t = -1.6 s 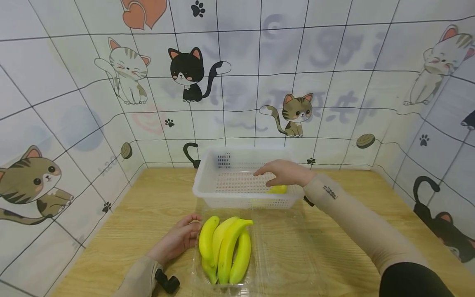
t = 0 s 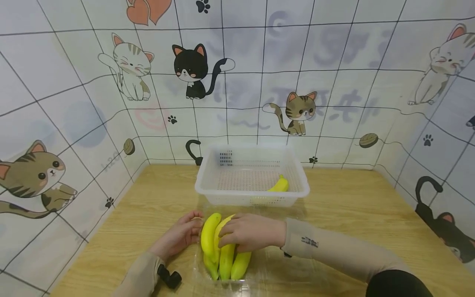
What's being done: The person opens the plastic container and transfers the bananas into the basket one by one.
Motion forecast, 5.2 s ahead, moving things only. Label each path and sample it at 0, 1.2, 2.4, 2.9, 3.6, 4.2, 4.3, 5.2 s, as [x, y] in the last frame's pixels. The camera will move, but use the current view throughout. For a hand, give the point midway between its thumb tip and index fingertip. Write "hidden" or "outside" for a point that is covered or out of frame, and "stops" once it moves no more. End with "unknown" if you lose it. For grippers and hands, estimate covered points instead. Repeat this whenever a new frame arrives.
yellow banana: [227, 254] [227, 250] [225, 249] [225, 246] [224, 238] [224, 226] [223, 224] [218, 209]
right hand: [231, 246] [228, 242] [228, 240] [228, 235] [229, 227] [230, 216] [229, 214] [226, 201]

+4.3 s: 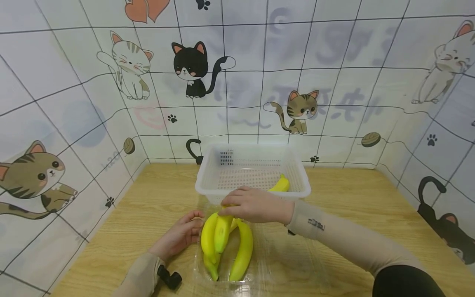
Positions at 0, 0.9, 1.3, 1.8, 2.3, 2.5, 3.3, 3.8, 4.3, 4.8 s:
yellow banana: [223, 226] [219, 210] [220, 205] [217, 201] [217, 194] [217, 190] [219, 174] [218, 172] [220, 171] [220, 166]
right hand: [229, 214] [226, 201] [228, 197] [223, 192] [223, 187] [223, 182] [225, 169] [225, 167] [226, 166] [227, 162]

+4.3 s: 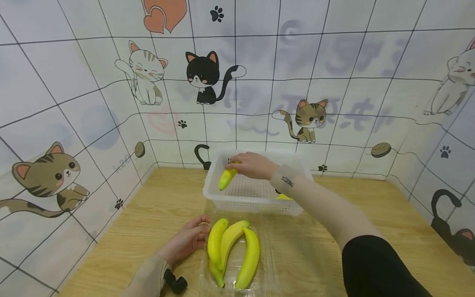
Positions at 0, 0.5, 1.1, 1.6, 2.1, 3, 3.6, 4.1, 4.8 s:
yellow banana: [228, 176] [228, 172] [229, 170] [225, 174] [224, 181] [228, 187] [231, 186] [228, 180] [228, 180]
right hand: [235, 172] [235, 168] [236, 167] [233, 171] [232, 178] [234, 185] [240, 187] [239, 189] [238, 180]

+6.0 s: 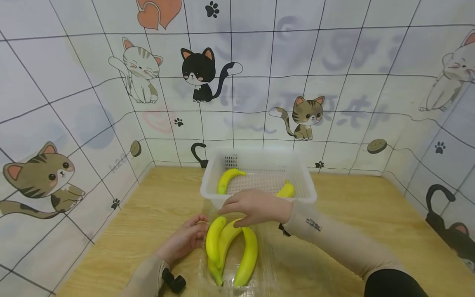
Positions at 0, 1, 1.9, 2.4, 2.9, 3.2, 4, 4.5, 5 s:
yellow banana: [213, 239] [212, 243] [212, 243] [213, 242] [213, 241] [214, 239] [216, 237] [217, 234] [218, 230]
right hand: [229, 221] [219, 239] [214, 238] [215, 237] [215, 234] [216, 233] [219, 230] [221, 228] [221, 223]

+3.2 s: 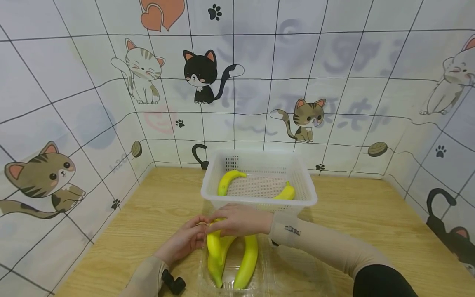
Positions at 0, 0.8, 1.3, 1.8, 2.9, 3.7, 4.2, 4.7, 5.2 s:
yellow banana: [214, 241] [216, 239] [218, 236] [218, 231] [223, 203] [224, 190] [225, 186] [226, 181] [228, 181]
right hand: [216, 234] [219, 232] [221, 229] [222, 225] [227, 200] [230, 185] [231, 182] [231, 176] [233, 174]

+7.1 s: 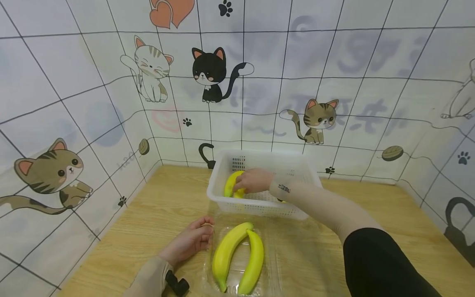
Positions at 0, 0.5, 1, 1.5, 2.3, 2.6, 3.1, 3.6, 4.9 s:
right hand: [242, 194] [241, 196] [241, 195] [254, 199] [250, 198] [247, 188] [240, 207] [230, 244] [229, 252]

